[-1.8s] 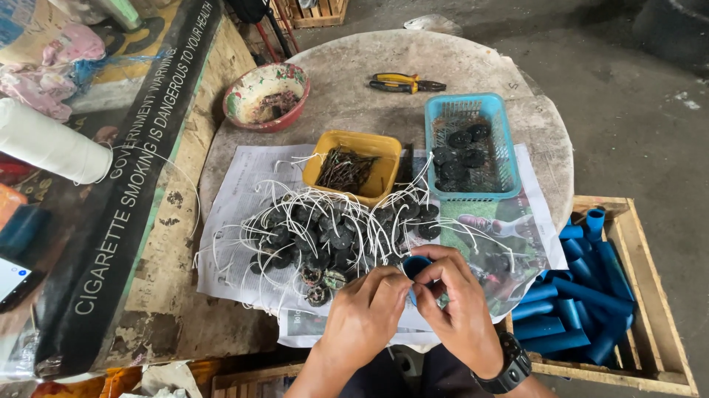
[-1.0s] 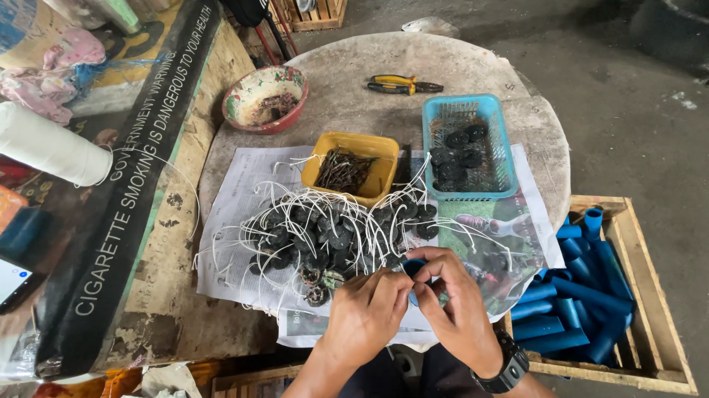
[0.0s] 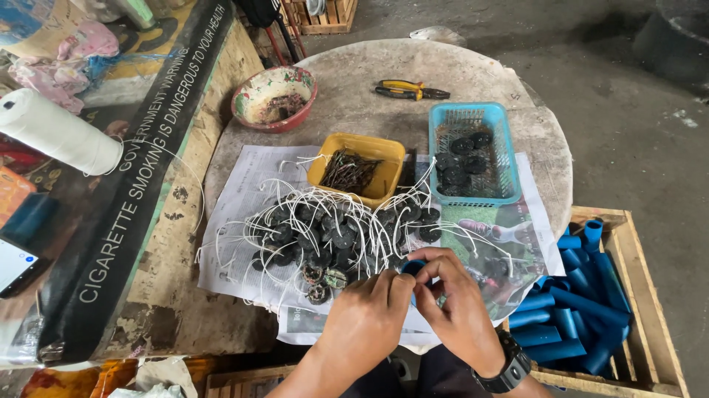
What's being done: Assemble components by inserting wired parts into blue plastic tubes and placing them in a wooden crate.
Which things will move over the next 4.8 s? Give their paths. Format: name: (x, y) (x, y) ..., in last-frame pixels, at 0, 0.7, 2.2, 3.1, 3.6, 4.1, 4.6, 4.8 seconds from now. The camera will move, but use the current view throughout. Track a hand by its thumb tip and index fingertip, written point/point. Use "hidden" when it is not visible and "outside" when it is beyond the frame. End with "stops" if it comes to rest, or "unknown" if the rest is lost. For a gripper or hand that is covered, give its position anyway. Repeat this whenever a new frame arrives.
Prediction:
left hand: (400, 290)/(402, 290) (407, 283)/(406, 280) (402, 271)/(402, 270) (404, 269)/(402, 270) (410, 266)/(403, 270) (412, 264)/(407, 271) (412, 271)/(410, 269) (409, 271)/(413, 266)
right hand: (424, 287)/(419, 290) (425, 282)/(426, 282) (420, 283)/(419, 272) (427, 282)/(420, 268) (421, 277)/(419, 280) (422, 280)/(416, 277) (421, 276)/(420, 280) (424, 276)/(422, 280)

